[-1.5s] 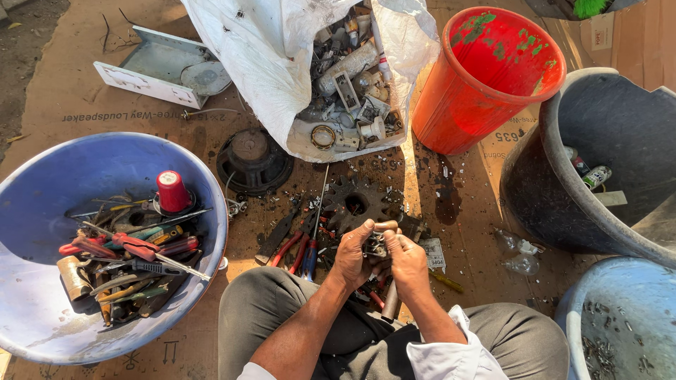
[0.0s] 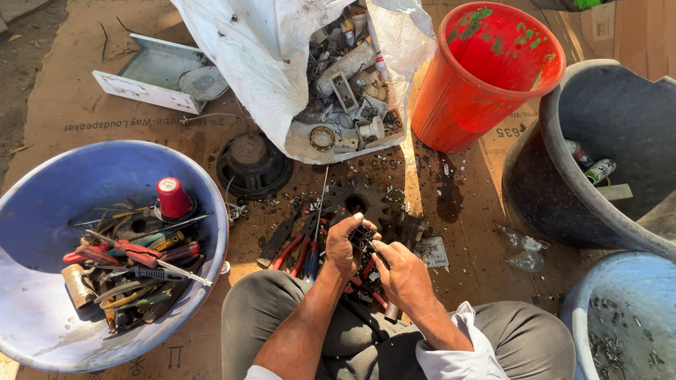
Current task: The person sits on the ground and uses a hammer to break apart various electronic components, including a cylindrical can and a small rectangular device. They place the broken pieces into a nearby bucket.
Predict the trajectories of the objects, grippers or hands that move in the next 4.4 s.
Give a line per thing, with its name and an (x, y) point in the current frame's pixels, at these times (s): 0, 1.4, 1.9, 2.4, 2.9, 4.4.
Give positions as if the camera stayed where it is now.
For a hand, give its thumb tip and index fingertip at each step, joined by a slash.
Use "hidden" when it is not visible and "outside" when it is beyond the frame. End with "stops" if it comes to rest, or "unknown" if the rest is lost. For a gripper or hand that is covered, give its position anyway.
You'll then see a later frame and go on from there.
small black electrical switch housing: (361, 239) (359, 239) (358, 239) (366, 244) (353, 225) (349, 228)
left hand: (357, 215)/(365, 222) (354, 217)/(362, 224) (354, 217)/(359, 224) (372, 225)/(377, 232) (342, 212)/(352, 207) (340, 213)/(357, 217)

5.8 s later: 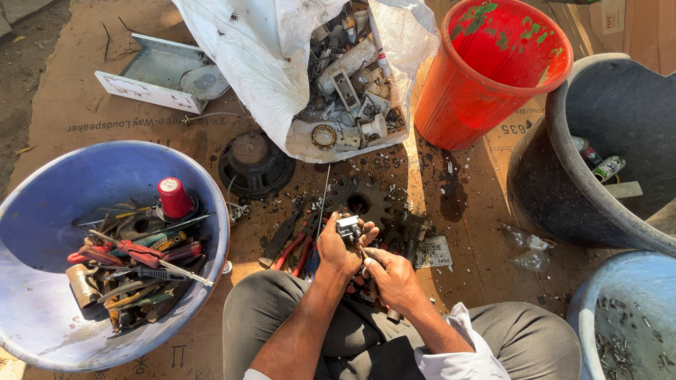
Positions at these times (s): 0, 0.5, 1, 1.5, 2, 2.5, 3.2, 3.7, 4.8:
small black electrical switch housing: (349, 228) (359, 236) (369, 241) (458, 295) hidden hidden hidden hidden hidden
yellow-handled screwdriver: (365, 256) (373, 260) (388, 249) (492, 301) outside (399, 275) (408, 259) (406, 263) (392, 266)
small metal switch terminals: hidden hidden hidden (360, 234) (372, 241) (377, 261) (383, 253) (380, 249) (379, 244)
left hand: (333, 215)/(349, 216) (344, 215)/(358, 216) (352, 220)/(364, 222) (342, 213)/(365, 209) (363, 228)/(380, 220) (371, 253)/(377, 252) (378, 254)/(390, 243) (376, 252)/(382, 244) (376, 250)/(378, 237)
right hand: (370, 261)/(361, 251) (369, 258)/(370, 247) (371, 252)/(385, 225) (478, 323)/(480, 278) outside (389, 278)/(390, 266) (392, 261)/(389, 260) (389, 263)/(390, 267) (390, 271)/(387, 248)

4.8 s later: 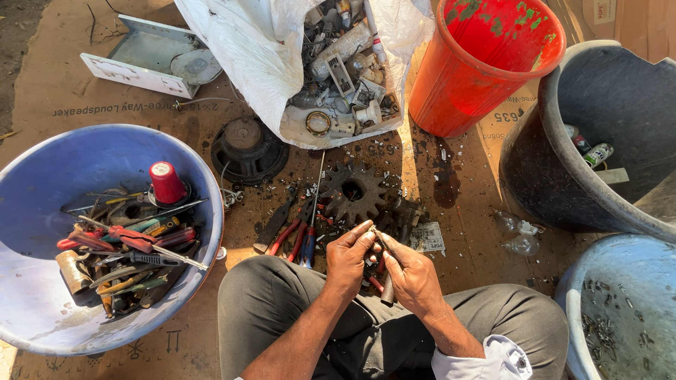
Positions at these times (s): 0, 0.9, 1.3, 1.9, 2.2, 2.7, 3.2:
small metal switch terminals: (373, 229) (373, 230) (371, 232) (369, 232) (375, 238) (381, 244) (374, 233)
left hand: (370, 235)/(372, 222) (367, 235)/(370, 223) (366, 235)/(370, 224) (365, 236)/(368, 225) (372, 242)/(376, 229) (377, 246)/(381, 233) (371, 241)/(372, 228)
right hand: (384, 254)/(381, 232) (382, 257)/(380, 236) (381, 256)/(378, 233) (377, 258)/(375, 234) (391, 260)/(381, 239) (402, 263)/(388, 249) (392, 256)/(387, 236)

